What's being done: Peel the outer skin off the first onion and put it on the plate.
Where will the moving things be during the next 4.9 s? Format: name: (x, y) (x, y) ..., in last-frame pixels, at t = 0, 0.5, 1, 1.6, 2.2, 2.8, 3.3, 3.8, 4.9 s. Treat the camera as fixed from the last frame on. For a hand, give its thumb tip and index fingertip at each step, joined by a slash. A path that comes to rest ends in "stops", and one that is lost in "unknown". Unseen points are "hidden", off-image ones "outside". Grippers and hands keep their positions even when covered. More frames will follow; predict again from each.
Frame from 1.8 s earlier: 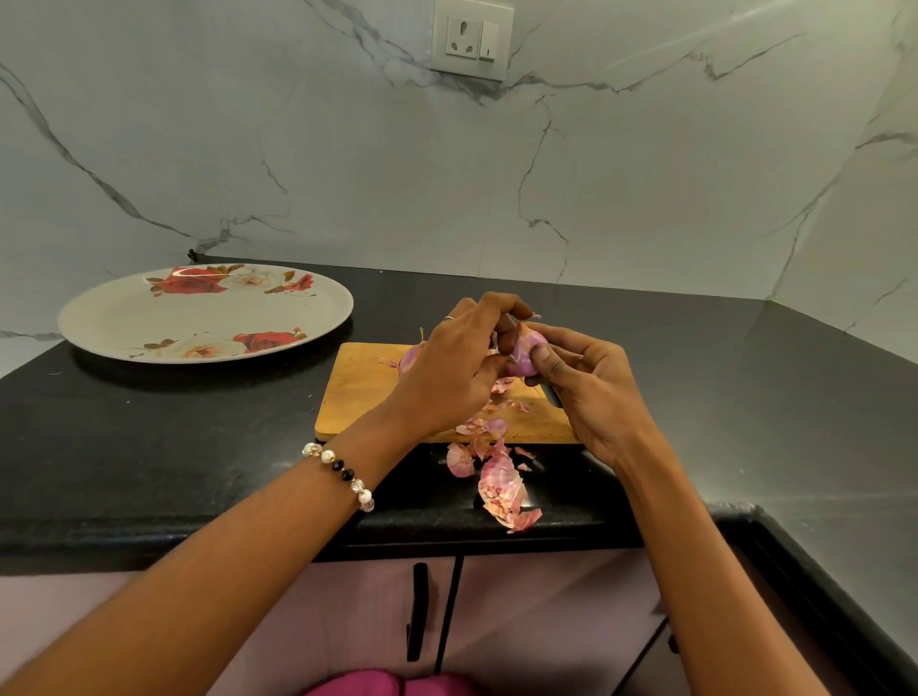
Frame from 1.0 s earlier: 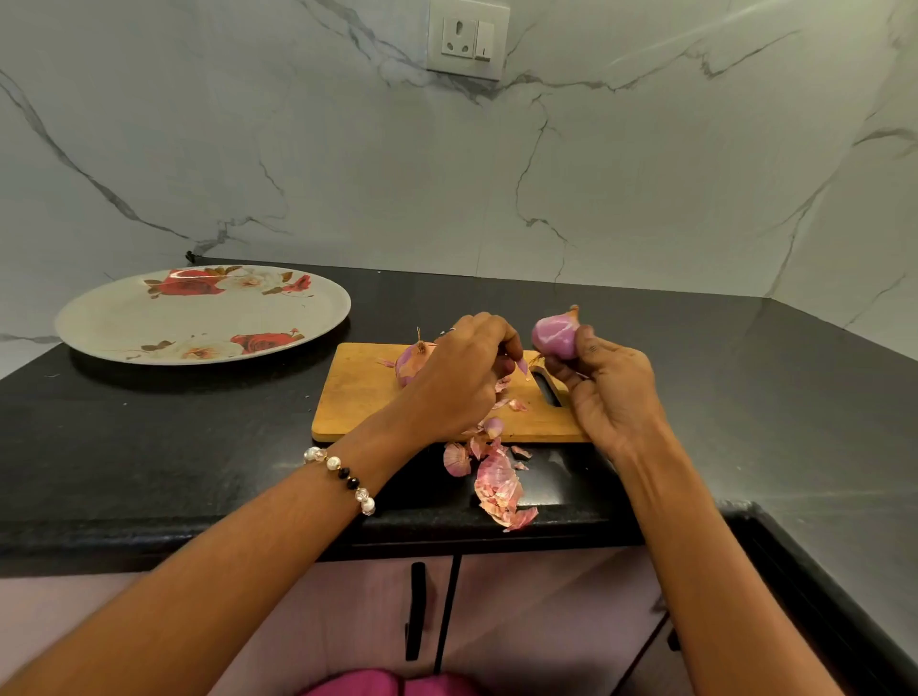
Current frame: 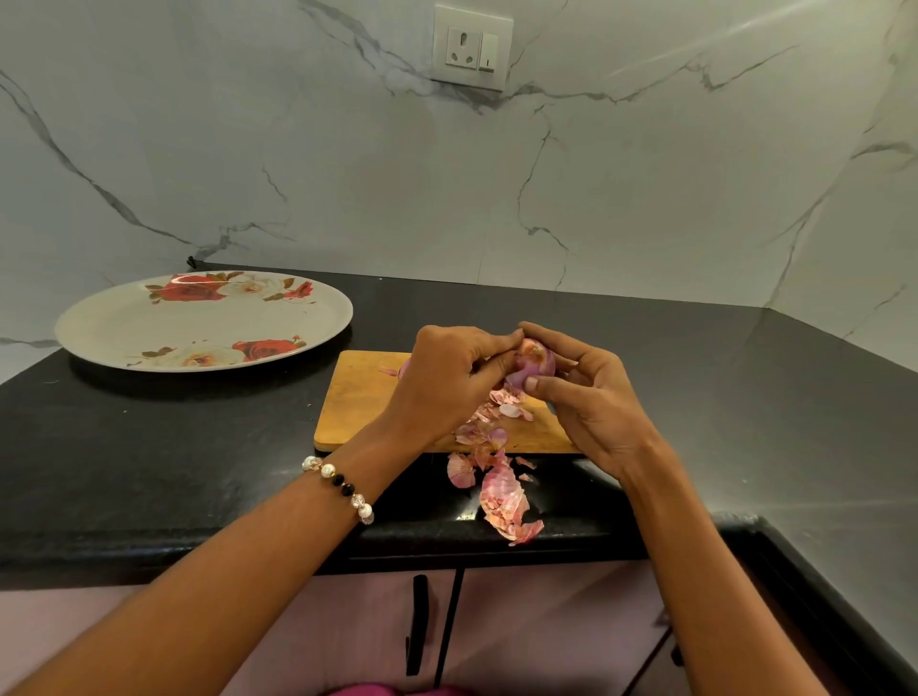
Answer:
small red onion: (531, 364) (533, 372) (525, 367) (530, 351) (555, 336) (537, 344) (542, 343) (530, 360) (518, 368)
left hand: (519, 351)/(521, 324) (526, 365)/(530, 340) (513, 355)/(501, 348) (481, 321)/(479, 325) (477, 317)/(484, 324) (537, 343)/(514, 306) (488, 348)/(512, 321) (512, 348)/(513, 317) (494, 352)/(502, 330)
right hand: (518, 391)/(518, 333) (512, 400)/(517, 339) (505, 394)/(511, 337) (515, 382)/(528, 323) (570, 335)/(549, 323) (543, 349)/(538, 321) (558, 342)/(533, 324) (530, 384)/(523, 329) (518, 388)/(509, 334)

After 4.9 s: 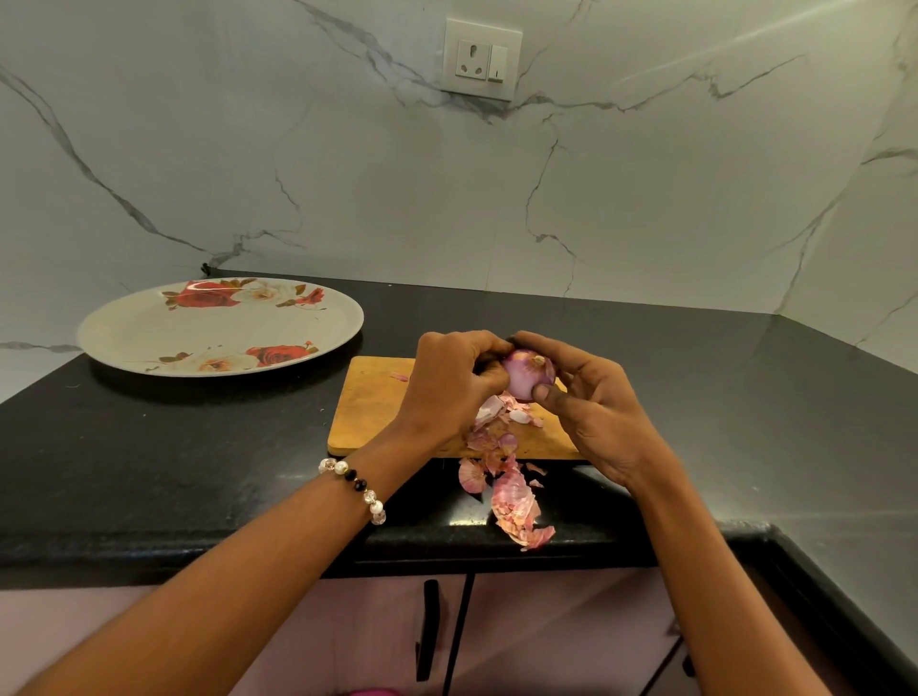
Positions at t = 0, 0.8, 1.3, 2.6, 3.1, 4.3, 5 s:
small red onion: (528, 375) (567, 351) (538, 375) (531, 385) (531, 377) (541, 369) (529, 377)
left hand: (505, 358)/(512, 337) (494, 343)/(508, 334) (493, 349)/(511, 336) (523, 379)/(529, 364) (517, 362)/(513, 354) (511, 361)/(525, 338) (507, 364)/(515, 349)
right hand: (528, 394)/(520, 341) (573, 364)/(566, 330) (526, 397)/(527, 347) (522, 419)/(528, 350) (520, 410)/(533, 344) (529, 393)/(542, 338) (523, 398)/(526, 348)

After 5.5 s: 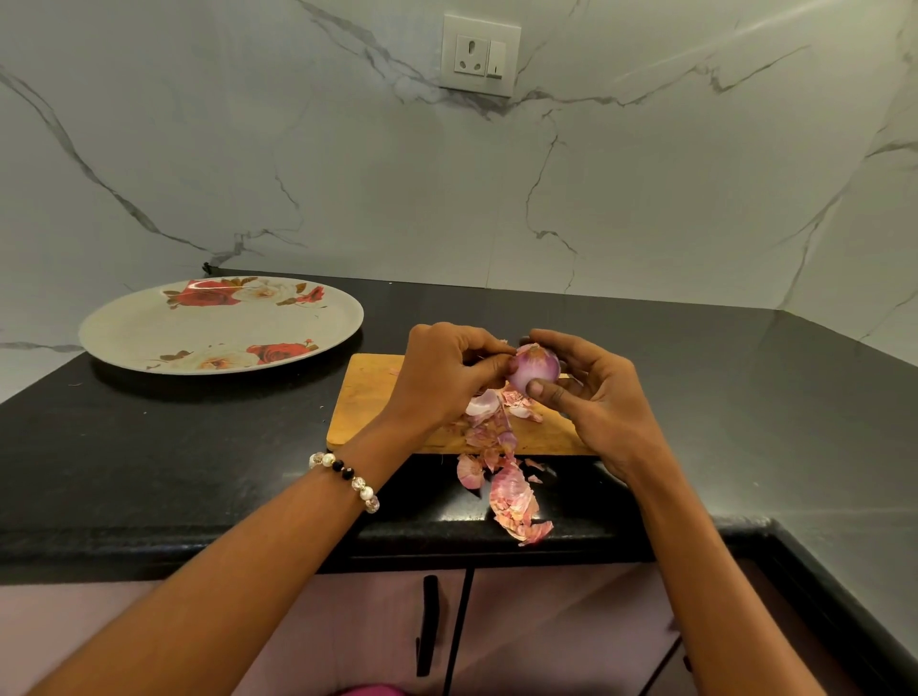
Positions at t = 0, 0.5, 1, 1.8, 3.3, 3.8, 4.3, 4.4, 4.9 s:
small red onion: (534, 369) (532, 366) (571, 338) (551, 346) (533, 378) (532, 376) (535, 365) stops
left hand: (513, 355)/(511, 341) (502, 347)/(500, 349) (505, 352)/(505, 355) (547, 377)/(523, 349) (520, 368)/(522, 355) (525, 370)/(509, 362) (502, 346)/(501, 347) (509, 333)/(509, 337) (513, 345)/(510, 341)
right hand: (525, 390)/(531, 339) (527, 389)/(531, 334) (587, 341)/(575, 319) (559, 360)/(554, 323) (533, 395)/(525, 339) (532, 394)/(529, 332) (540, 386)/(539, 328) stops

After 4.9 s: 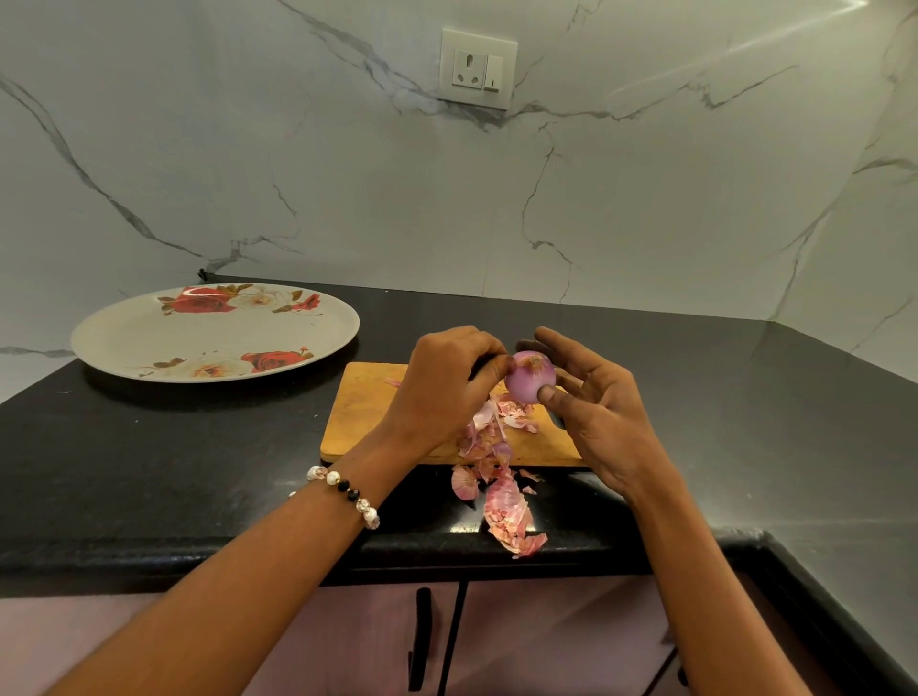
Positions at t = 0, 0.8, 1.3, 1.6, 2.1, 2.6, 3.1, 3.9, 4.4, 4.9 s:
small red onion: (529, 377) (559, 361) (535, 382) (531, 390) (528, 382) (527, 379) (532, 382) (526, 379) (525, 375) (536, 367)
left hand: (509, 355)/(505, 351) (505, 361)/(511, 343) (520, 370)/(522, 352) (515, 376)/(519, 362) (516, 371)/(504, 367) (507, 356)/(502, 360) (514, 376)/(524, 350) (508, 356)/(505, 342) (494, 337)/(493, 342) (505, 332)/(500, 324)
right hand: (532, 395)/(536, 335) (560, 371)/(554, 332) (524, 405)/(523, 350) (520, 414)/(513, 359) (513, 413)/(515, 353) (516, 408)/(518, 350) (517, 414)/(524, 349) (515, 412)/(521, 351) (513, 409)/(522, 346) (538, 385)/(533, 337)

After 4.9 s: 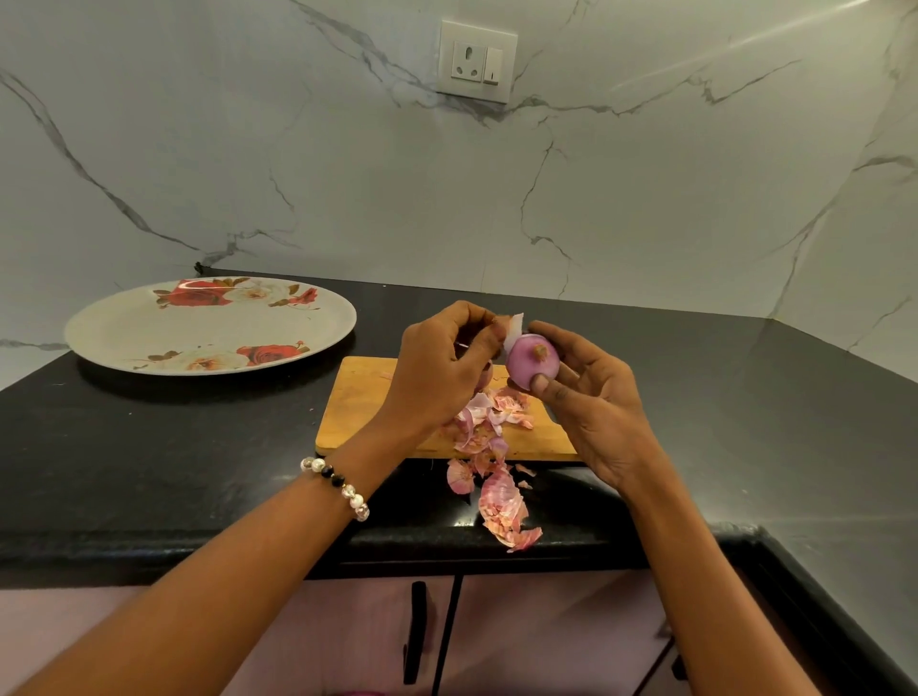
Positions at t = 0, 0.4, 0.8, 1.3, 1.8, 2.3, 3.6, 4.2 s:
left hand: (502, 326)/(497, 318) (511, 353)/(512, 333) (494, 340)/(496, 338) (501, 329)/(494, 314) (495, 353)/(492, 327) (468, 344)/(497, 328) (513, 374)/(519, 341) (496, 358)/(515, 328)
right hand: (534, 379)/(530, 332) (512, 399)/(518, 338) (522, 390)/(522, 338) (544, 372)/(530, 331) (519, 381)/(518, 340) (548, 358)/(534, 334) (507, 410)/(521, 345) (538, 379)/(545, 323)

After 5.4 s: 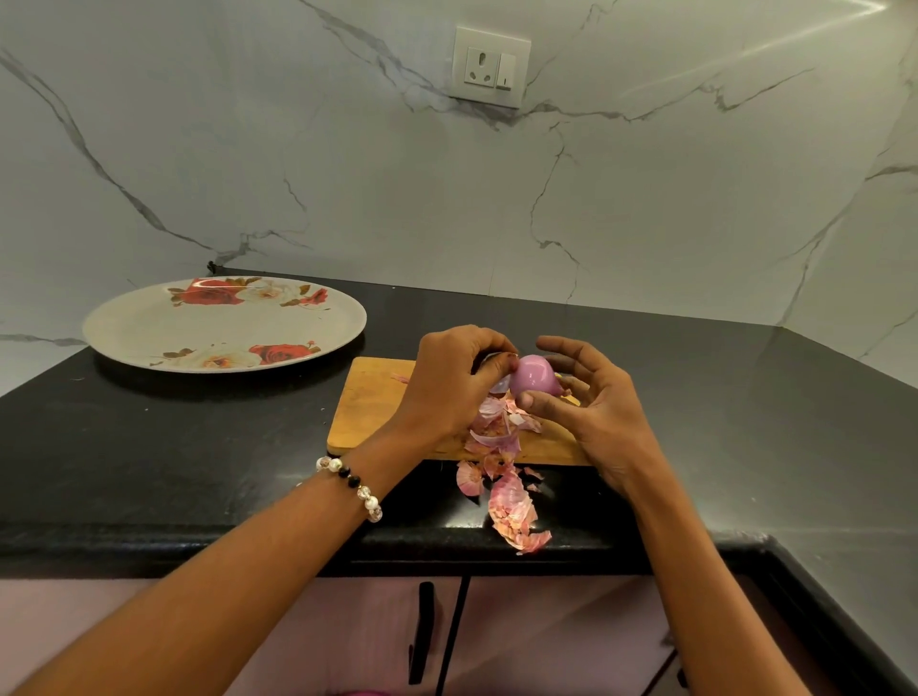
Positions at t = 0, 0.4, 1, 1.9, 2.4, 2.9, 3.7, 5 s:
small red onion: (534, 379) (541, 371) (545, 373) (536, 375) (540, 366) (547, 357) (541, 366) (539, 368)
left hand: (510, 354)/(511, 343) (504, 340)/(505, 332) (543, 382)/(530, 331) (492, 386)/(503, 380) (491, 362)/(508, 365) (521, 354)/(518, 327) (518, 360)/(516, 360) (518, 361)/(511, 362)
right hand: (522, 403)/(535, 344) (536, 390)/(538, 345) (536, 397)/(535, 346) (529, 396)/(528, 344) (522, 397)/(533, 339) (546, 360)/(545, 330) (529, 386)/(536, 339) (526, 382)/(538, 342)

